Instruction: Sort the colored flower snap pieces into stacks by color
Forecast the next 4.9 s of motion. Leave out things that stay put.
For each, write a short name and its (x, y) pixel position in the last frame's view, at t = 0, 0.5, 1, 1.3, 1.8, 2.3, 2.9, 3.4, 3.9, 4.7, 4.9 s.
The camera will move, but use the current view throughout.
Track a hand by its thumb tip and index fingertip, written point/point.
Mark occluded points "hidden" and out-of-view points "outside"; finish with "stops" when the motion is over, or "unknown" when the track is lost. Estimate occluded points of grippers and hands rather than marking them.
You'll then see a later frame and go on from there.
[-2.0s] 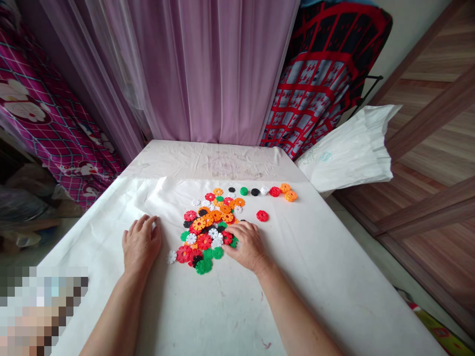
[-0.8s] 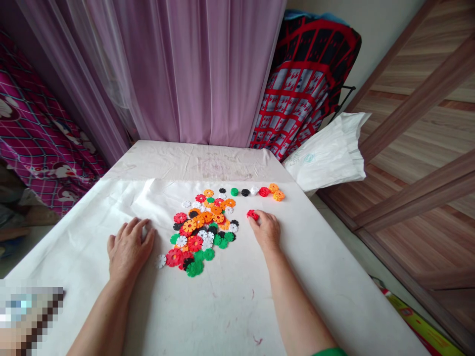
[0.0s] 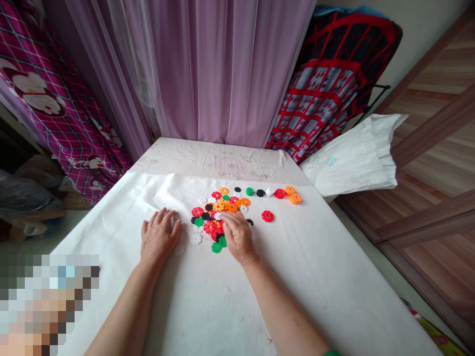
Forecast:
red flower snap piece: hidden (226, 223) (238, 218) (276, 213) (269, 214) (268, 214) (268, 214) (268, 214) (268, 214) hidden hidden
red flower snap piece: hidden hidden (228, 223) (228, 223) (228, 223) (228, 223) (226, 226) (239, 218) (272, 213) (268, 214) (267, 215)
right hand: (226, 225)/(217, 218) (214, 237)/(219, 232) (238, 224)/(245, 212) (273, 216)/(284, 208) (267, 217)/(276, 205) (245, 221)/(241, 221) (225, 230)/(225, 222) (238, 219)/(238, 214) (272, 215)/(272, 213) (258, 216)/(253, 214) (213, 233)/(211, 227)

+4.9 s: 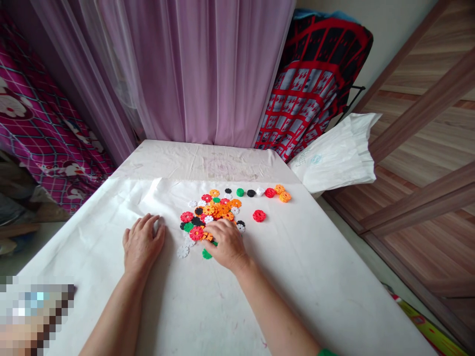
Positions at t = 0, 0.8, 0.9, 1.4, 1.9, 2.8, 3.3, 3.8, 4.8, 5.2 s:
red flower snap piece: (196, 233) (261, 210) (269, 212) (260, 214) stops
green flower snap piece: hidden hidden hidden hidden hidden hidden hidden (233, 240) (240, 192) (240, 191)
right hand: (203, 238)/(202, 232) (260, 213)/(260, 211) (267, 215)/(267, 212) (261, 216)/(259, 213) (262, 216)/(260, 213) (226, 249)/(227, 247) (222, 257)/(219, 250) (233, 246)/(233, 235) (243, 190)/(243, 185) (245, 227)/(242, 227)

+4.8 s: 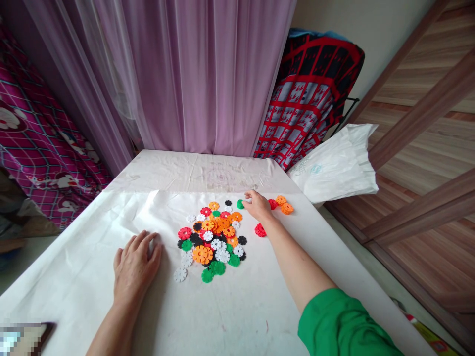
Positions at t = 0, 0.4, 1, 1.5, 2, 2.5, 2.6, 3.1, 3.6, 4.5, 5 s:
green flower snap piece: (235, 260) (235, 260) (235, 259) (245, 204) (240, 202) stops
right hand: (244, 202)/(243, 196) (247, 244)/(244, 244) (238, 265)/(232, 256) (245, 206)/(244, 201) (241, 202)/(240, 197) (246, 205)/(232, 198) (245, 205)/(231, 202) (245, 208)/(238, 206) (245, 209)/(238, 203) (244, 206)/(236, 208) (241, 214)/(233, 212)

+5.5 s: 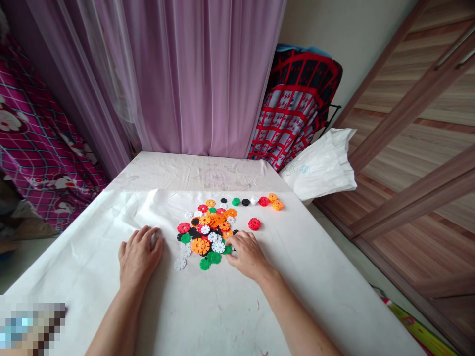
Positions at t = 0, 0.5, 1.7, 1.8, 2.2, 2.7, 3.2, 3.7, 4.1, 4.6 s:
green flower snap piece: (228, 250) (241, 201) (236, 201) (236, 201) (236, 201) (236, 201) (236, 201) (236, 201) hidden hidden
green flower snap piece: hidden hidden hidden hidden hidden (221, 241) (222, 241) (233, 234) (238, 199) (236, 200)
white flower snap piece: hidden (219, 248) (219, 248) (219, 248) (218, 246) (231, 253) stops
right hand: (229, 253)/(225, 248) (243, 203)/(241, 201) (245, 201)/(239, 199) (247, 200)/(241, 199) (224, 245)/(214, 239) (233, 246)/(229, 247) (225, 245)/(225, 243) (232, 238)/(231, 225) (239, 201)/(239, 192) (245, 202)/(239, 198)

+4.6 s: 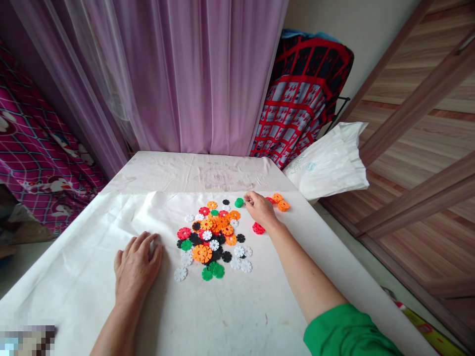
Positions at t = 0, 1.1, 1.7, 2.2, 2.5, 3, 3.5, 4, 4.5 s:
green flower snap piece: hidden hidden (224, 241) (226, 246) (226, 246) (227, 248) (244, 203) (240, 199) (239, 202)
right hand: (248, 203)/(242, 199) (229, 242)/(220, 245) (227, 246)/(224, 241) (230, 246)/(226, 246) (227, 250)/(224, 249) (229, 254)/(223, 241) (245, 208)/(244, 198) (241, 202)/(240, 192) (242, 202)/(240, 194)

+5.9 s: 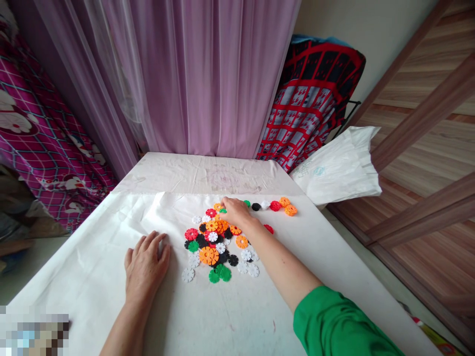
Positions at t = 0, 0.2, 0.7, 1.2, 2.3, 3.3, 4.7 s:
green flower snap piece: (223, 211) (244, 199) (246, 204) (246, 204) (246, 204) (246, 204) hidden
green flower snap piece: (226, 274) (226, 274) (226, 274) (226, 274) (228, 273) (254, 217) (247, 205)
left hand: (164, 243)/(165, 236) (164, 242)/(164, 236) (164, 242)/(164, 236) (165, 242)/(165, 236) (167, 254)/(168, 243) (168, 244)/(169, 236) (170, 245)/(171, 237)
right hand: (222, 214)/(221, 206) (243, 202)/(241, 195) (249, 203)/(246, 196) (207, 248)/(200, 234) (222, 274)/(223, 269) (252, 220)/(252, 216) (234, 273)/(233, 270)

